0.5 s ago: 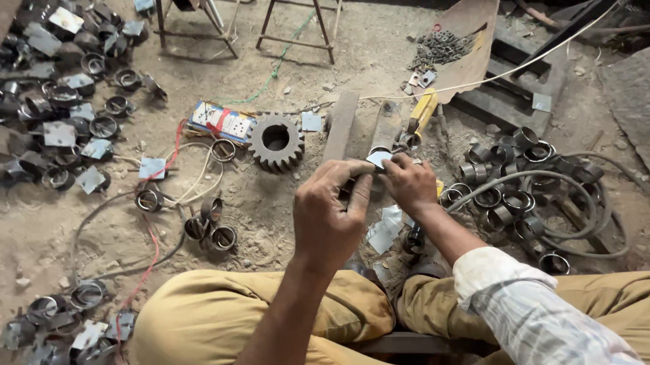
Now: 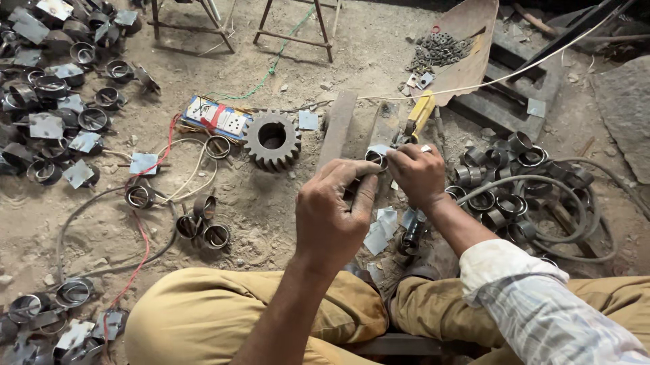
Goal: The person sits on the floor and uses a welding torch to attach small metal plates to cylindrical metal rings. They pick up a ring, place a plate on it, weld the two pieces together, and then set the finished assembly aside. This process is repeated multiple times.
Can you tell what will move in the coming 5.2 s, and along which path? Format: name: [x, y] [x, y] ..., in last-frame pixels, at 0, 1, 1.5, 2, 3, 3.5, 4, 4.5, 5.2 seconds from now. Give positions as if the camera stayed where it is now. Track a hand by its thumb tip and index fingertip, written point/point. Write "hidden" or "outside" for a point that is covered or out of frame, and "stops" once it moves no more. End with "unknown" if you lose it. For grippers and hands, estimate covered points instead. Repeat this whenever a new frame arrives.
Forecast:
small square metal plate: [381, 150] [378, 161] [377, 159] [375, 160] [378, 161] [377, 162] [376, 162] [383, 157] [381, 166]
right hand: [390, 160]/[389, 156] [374, 173]/[373, 147] [379, 177]/[379, 133] [375, 178]/[386, 137] [380, 179]/[391, 135] [378, 179]/[393, 134] [379, 180]/[392, 136] [376, 167]/[397, 146] [384, 180]/[387, 142]

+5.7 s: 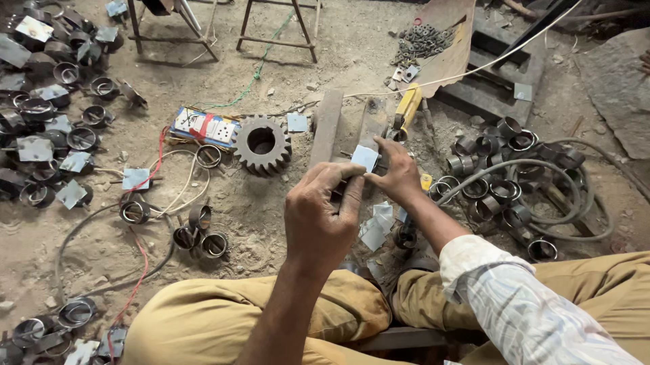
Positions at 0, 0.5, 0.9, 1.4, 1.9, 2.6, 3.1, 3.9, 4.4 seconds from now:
left hand: [357, 179]/[360, 169] [360, 180]/[362, 170] [361, 179]/[362, 169] [363, 180]/[363, 170] [364, 181]/[365, 171] [366, 185]/[367, 173] stops

